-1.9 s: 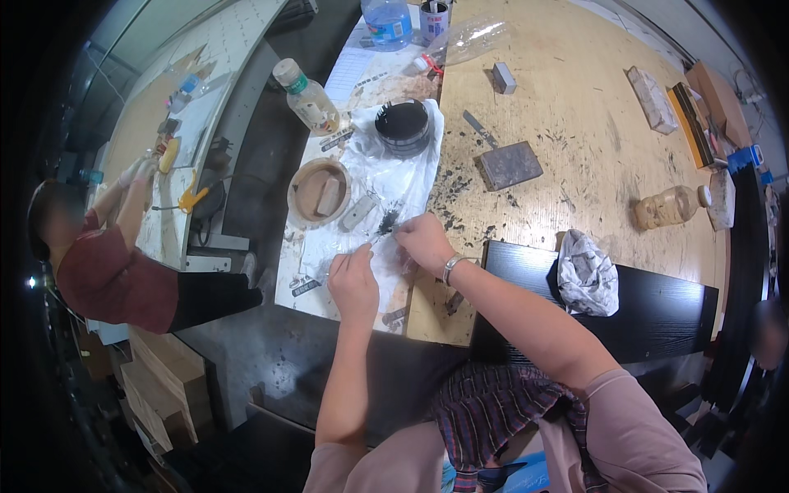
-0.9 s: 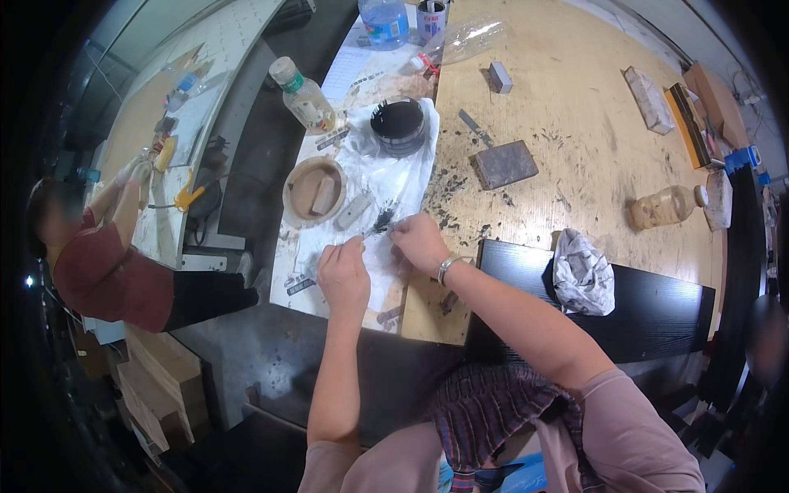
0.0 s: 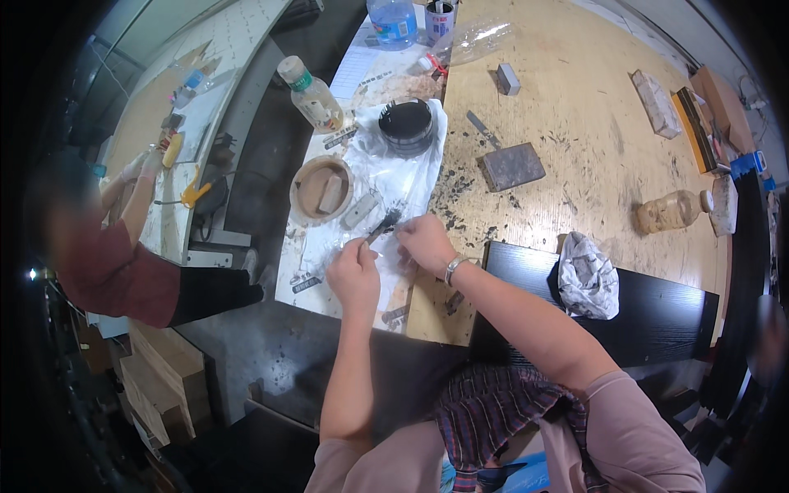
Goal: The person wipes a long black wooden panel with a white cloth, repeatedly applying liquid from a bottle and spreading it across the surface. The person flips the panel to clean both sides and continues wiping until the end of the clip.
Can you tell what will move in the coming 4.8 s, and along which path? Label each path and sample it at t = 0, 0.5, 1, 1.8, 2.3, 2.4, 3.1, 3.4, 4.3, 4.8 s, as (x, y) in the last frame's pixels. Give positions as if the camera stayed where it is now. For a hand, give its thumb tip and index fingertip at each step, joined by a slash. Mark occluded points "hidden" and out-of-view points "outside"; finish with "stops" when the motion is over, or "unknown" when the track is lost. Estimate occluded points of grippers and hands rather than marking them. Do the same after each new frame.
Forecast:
thin metal scraper blade: (378, 230) (374, 230) (376, 234) (376, 227) (374, 230) (375, 230) (376, 237) (380, 241) (436, 354) (435, 352)
left hand: (364, 245)/(365, 240) (361, 246)/(363, 240) (364, 250)/(366, 243) (360, 243)/(362, 236) (359, 246)/(361, 238) (361, 247)/(362, 239) (361, 249)/(366, 248) (359, 259)/(365, 257) (420, 363)/(428, 349) (417, 361)/(426, 348)
right hand: (399, 233)/(396, 241) (398, 234)/(396, 238) (398, 233)/(395, 237) (398, 233)/(395, 238) (399, 233)/(396, 238) (400, 232)/(396, 237) (398, 234)/(396, 237) (443, 247)/(439, 241) (568, 291)/(580, 263) (568, 289)/(581, 263)

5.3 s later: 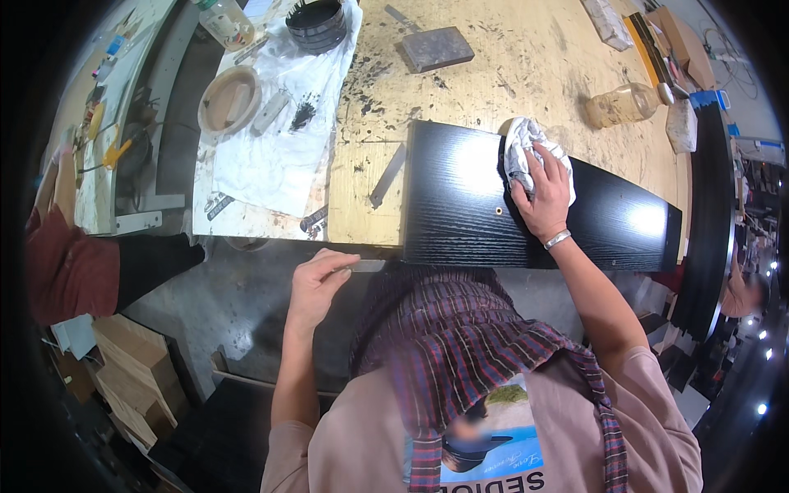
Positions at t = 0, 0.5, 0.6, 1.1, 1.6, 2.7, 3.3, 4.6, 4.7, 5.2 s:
long black wooden panel: (567, 212) (567, 212) (567, 212) (567, 212) (567, 212) (579, 218) (603, 224) (690, 169) (697, 156) (656, 36)
crumpled white cloth: (536, 157) (536, 157) (536, 157) (536, 157) (536, 157) (537, 152) (582, 254) (658, 245) (667, 225) (599, 37)
thin metal scraper blade: (371, 266) (318, 202) (280, 141) (273, 51) (265, 82) (289, 158) stops
left hand: (348, 275)/(356, 257) (295, 219)/(292, 198) (257, 177)/(252, 158) (265, 66)/(260, 51) (253, 104)/(245, 87) (417, 217)/(416, 186) (548, 242)/(547, 235) (617, 186)/(622, 186) (628, 162)/(634, 163) outside/(585, 3)
right hand: (516, 183)/(526, 151) (517, 184)/(527, 152) (517, 184)/(527, 153) (516, 186)/(526, 155) (513, 188)/(524, 156) (504, 166)/(517, 152) (623, 253)/(626, 255) (708, 236)/(707, 227) (713, 227)/(712, 219) (702, 96)/(702, 95)

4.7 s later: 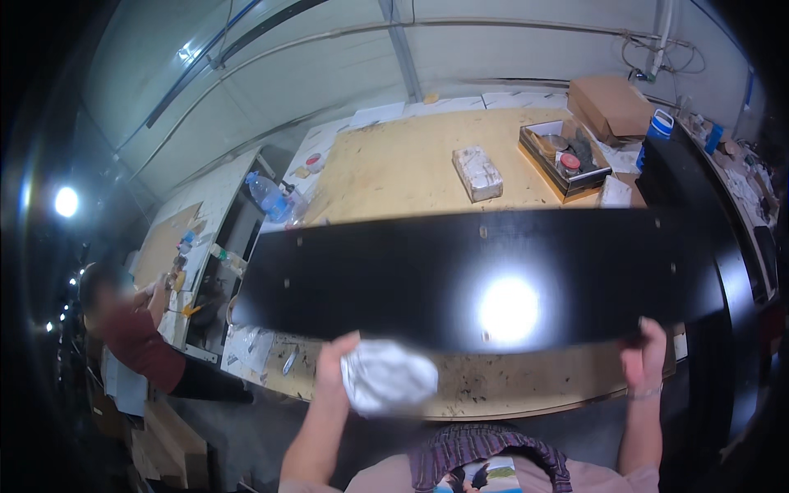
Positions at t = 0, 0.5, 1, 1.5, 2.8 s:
long black wooden panel: (485, 282) (470, 168) (462, 171) (459, 174) (475, 170)
crumpled white cloth: (388, 377) (401, 230) (414, 230) (415, 236) (494, 375)
left hand: (348, 338)/(371, 335) (385, 197)/(400, 197) (398, 208)/(409, 205) (400, 211)/(412, 211) (490, 357)/(496, 341)
right hand: (640, 321)/(637, 312) (575, 168)/(576, 167) (551, 164)/(551, 165) (542, 174)/(541, 177) (516, 366)/(511, 363)

